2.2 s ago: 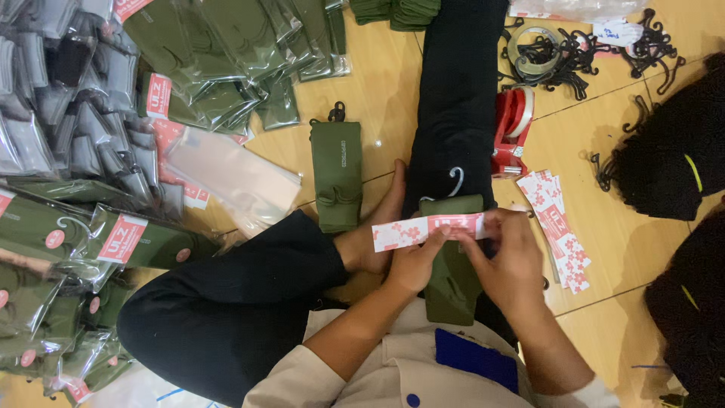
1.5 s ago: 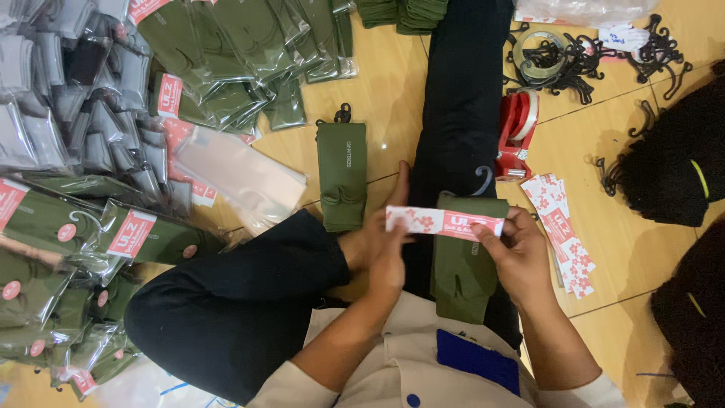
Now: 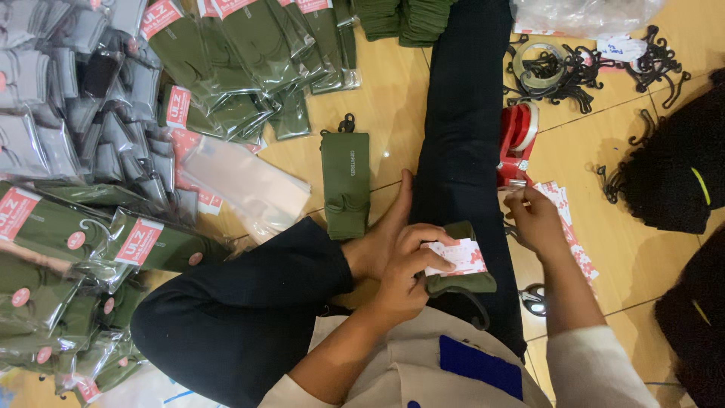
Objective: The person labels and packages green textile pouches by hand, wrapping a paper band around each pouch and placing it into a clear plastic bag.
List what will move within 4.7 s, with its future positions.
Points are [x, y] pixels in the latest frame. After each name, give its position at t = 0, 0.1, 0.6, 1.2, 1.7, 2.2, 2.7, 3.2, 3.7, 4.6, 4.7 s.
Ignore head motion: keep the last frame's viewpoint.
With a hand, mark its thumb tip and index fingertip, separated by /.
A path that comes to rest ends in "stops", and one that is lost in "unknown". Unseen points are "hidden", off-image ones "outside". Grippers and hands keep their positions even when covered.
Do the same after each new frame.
green folded socks with hook: [458, 266] [455, 262] [441, 264] [477, 238] [463, 242] [417, 282] [409, 272] [405, 265] [407, 246] [389, 237] [390, 252]
pink and white paper band: [455, 257] [453, 259] [432, 256] [469, 203] [457, 219] [406, 262] [407, 250] [407, 255] [397, 222] [352, 197] [358, 197]
clear plastic bag: hidden hidden [234, 192] [253, 187] [266, 201] [332, 203] [376, 207] [387, 218] [383, 200] [383, 233] [385, 252]
left hand: [454, 265]/[453, 270] [443, 259]/[455, 273] [439, 292]/[425, 232] [242, 205]/[234, 212] [261, 193]/[246, 192] [318, 199]/[302, 200] [405, 220]/[385, 191] [405, 221]/[383, 197] [408, 229]/[390, 206] [367, 212]/[391, 201] [367, 218]/[386, 184]
right hand: [510, 197]/[506, 199] [509, 209]/[492, 212] [458, 268]/[448, 245] [481, 202]/[492, 200] [479, 220]/[490, 178] [431, 264]/[422, 217] [421, 245]/[437, 196] [419, 268]/[431, 219] [422, 268]/[435, 223] [432, 299]/[441, 311] [458, 381]/[446, 355]

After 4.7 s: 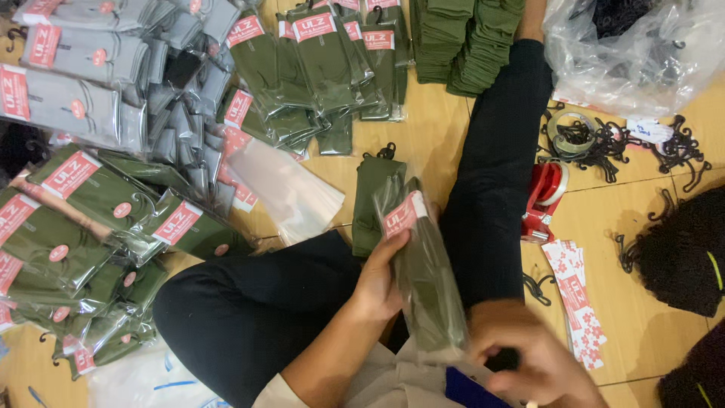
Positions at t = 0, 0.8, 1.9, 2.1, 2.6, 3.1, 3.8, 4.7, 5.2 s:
green folded socks with hook: [424, 270] [538, 225] [479, 299] [469, 298] [454, 291] [426, 256] [316, 76] stops
pink and white paper band: [403, 214] [557, 217] [481, 334] [478, 334] [465, 322] [433, 290] [302, 41] stops
clear plastic bag: [423, 267] [533, 227] [480, 296] [470, 292] [455, 286] [426, 254] [315, 78] stops
green folded socks with hook: [372, 201] [372, 201] [372, 201] [372, 201] [372, 201] [372, 201] [377, 206] [455, 298] [456, 302]
pink and white paper band: hidden hidden hidden hidden hidden hidden [562, 284] [574, 287] [522, 241]
left hand: [407, 235]/[426, 208] [436, 282]/[436, 272] [444, 247]/[449, 220] [458, 251]/[470, 230] [442, 237]/[451, 225] [417, 239]/[420, 216] [377, 201]/[345, 165] [463, 259]/[434, 206] [462, 275]/[456, 253]
right hand: [494, 390]/[472, 373] [693, 171]/[671, 169] [512, 255]/[496, 273] [523, 234]/[510, 247] [529, 242]/[523, 251] [445, 242]/[462, 196] [395, 188]/[404, 178] [571, 308]/[593, 307] [559, 268]/[558, 261]

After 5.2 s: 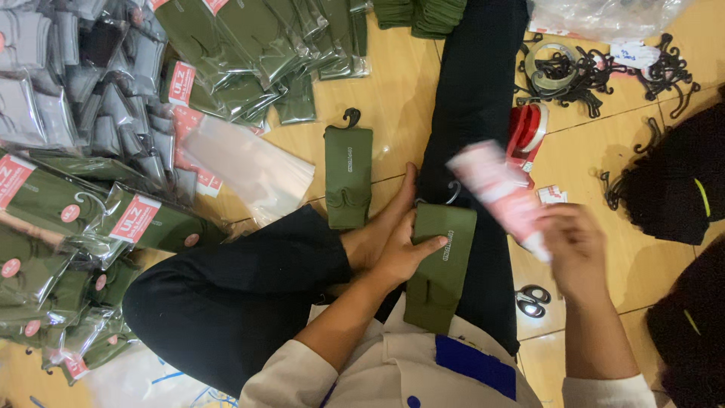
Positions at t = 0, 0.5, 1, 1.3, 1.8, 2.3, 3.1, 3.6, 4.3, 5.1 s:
green folded socks with hook: [439, 267] [442, 269] [441, 271] [451, 269] [451, 266] [448, 268] [444, 260] [434, 256] [489, 241] [422, 281]
pink and white paper band: [502, 198] [438, 234] [438, 236] [433, 241] [433, 233] [450, 242] [442, 250] [429, 248] [482, 203] [399, 261]
clear plastic bag: hidden hidden hidden hidden hidden hidden hidden [244, 173] [257, 173] [331, 192]
left hand: [444, 239]/[437, 217] [439, 238]/[438, 227] [439, 234]/[440, 232] [445, 243]/[440, 231] [401, 221]/[403, 228] [447, 244]/[447, 227] [441, 258]/[447, 260] [425, 262]/[433, 258] [248, 190]/[235, 194] [311, 181]/[300, 187]
right hand: [542, 221]/[541, 215] [474, 235]/[476, 207] [472, 234]/[491, 207] [460, 241]/[494, 214] [465, 242]/[493, 206] [458, 249]/[489, 212] [518, 198]/[514, 202] [470, 256]/[452, 208] [495, 205]/[502, 205] [429, 260]/[415, 220]

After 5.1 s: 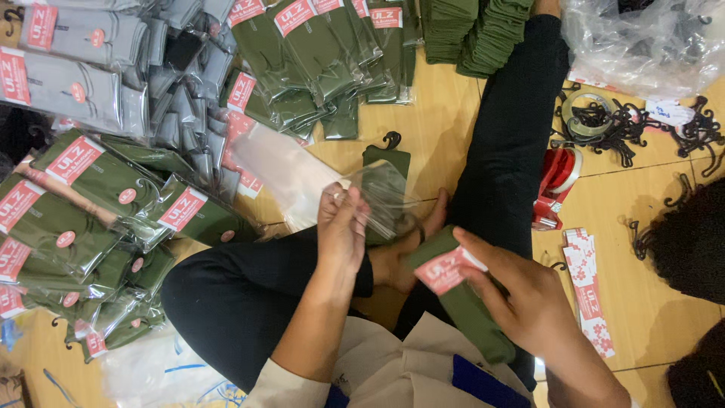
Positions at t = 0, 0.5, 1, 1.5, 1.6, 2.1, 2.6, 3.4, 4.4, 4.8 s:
green folded socks with hook: [464, 292] [449, 281] [448, 275] [447, 252] [442, 251] [477, 292] [436, 262] [455, 293] [545, 253] [481, 285]
pink and white paper band: [450, 269] [448, 251] [452, 255] [443, 228] [436, 223] [436, 236] [411, 206] [456, 265] [525, 246] [469, 330]
clear plastic bag: [374, 202] [424, 205] [446, 217] [438, 205] [431, 188] [451, 245] [434, 261] [457, 292] [536, 248] [486, 271]
left hand: [354, 190]/[342, 195] [443, 225]/[427, 203] [458, 241]/[437, 207] [453, 246]/[442, 224] [444, 238]/[430, 218] [414, 226]/[425, 224] [411, 224]/[429, 219] [467, 262]/[470, 245] [439, 253]/[442, 233] [487, 274]/[488, 250]
right hand: [468, 276]/[459, 235] [461, 252]/[484, 210] [462, 262]/[492, 222] [457, 267]/[481, 225] [449, 278]/[472, 234] [482, 285]/[477, 271] [456, 342]/[464, 350] [470, 237]/[480, 202] [643, 277]/[605, 264] [523, 235]/[508, 232]

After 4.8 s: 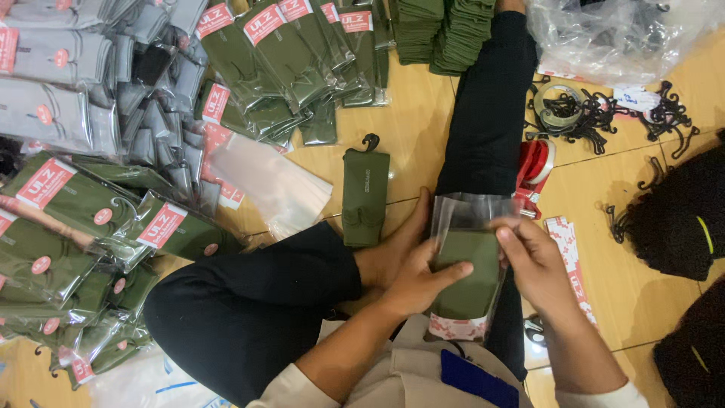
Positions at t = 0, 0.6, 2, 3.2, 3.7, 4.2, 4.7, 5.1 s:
green folded socks with hook: [467, 281] [467, 289] [322, 94] [276, 45] stops
pink and white paper band: [458, 326] [468, 325] [301, 62] [259, 3] stops
clear plastic bag: [469, 267] [467, 285] [325, 99] [276, 48] stops
green folded socks with hook: [365, 197] [365, 197] [365, 197] [364, 207] [462, 279] [464, 277] [465, 288] [467, 284]
pink and white paper band: hidden hidden hidden [574, 276] [574, 276] [570, 264] [484, 240] [462, 247]
left hand: [470, 271]/[469, 246] [446, 230]/[448, 208] [328, 156]/[334, 112] [369, 193]/[340, 156] [455, 228]/[451, 214] [459, 228]/[460, 219] [468, 260]/[455, 229] [465, 253]/[460, 241]
right hand: [503, 229]/[488, 227] [507, 233]/[491, 253] [401, 183]/[404, 162] [375, 193]/[382, 179] [504, 289]/[496, 285] [583, 298]/[593, 295] [522, 253]/[515, 242] [494, 250]/[499, 223]

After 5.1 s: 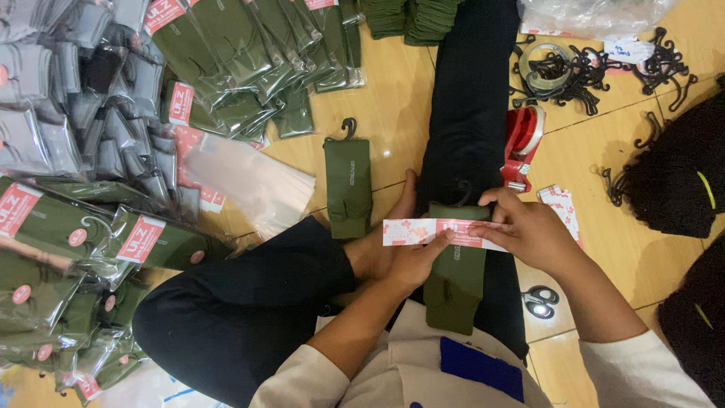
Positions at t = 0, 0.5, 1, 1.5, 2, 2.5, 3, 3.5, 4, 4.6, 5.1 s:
green folded socks with hook: [457, 269] [464, 269] [470, 268] [461, 270] [456, 266] [455, 266] [472, 260] [486, 247] [470, 253] [420, 274] [415, 271]
pink and white paper band: [446, 232] [444, 239] [454, 232] [464, 242] [457, 244] [454, 259] [479, 257] [481, 210] [467, 229] [416, 251] [418, 242]
clear plastic bag: hidden hidden hidden hidden hidden hidden [241, 189] [254, 182] [275, 204] [356, 213] [381, 201]
left hand: [453, 236]/[448, 223] [459, 246]/[452, 231] [396, 228]/[384, 218] [457, 246]/[456, 237] [446, 246]/[445, 239] [451, 270]/[455, 272] [406, 242]/[401, 201] [240, 199]/[229, 205] [281, 190]/[263, 185] [350, 198]/[337, 174] [410, 217]/[375, 181]
right hand: [481, 231]/[485, 203] [467, 239]/[499, 210] [483, 239]/[513, 209] [467, 242]/[499, 211] [523, 180]/[519, 180] [499, 220]/[483, 195] [504, 252]/[502, 248] [493, 210]/[500, 206] [490, 226]/[491, 190] [442, 248]/[438, 213] [432, 240]/[465, 194]

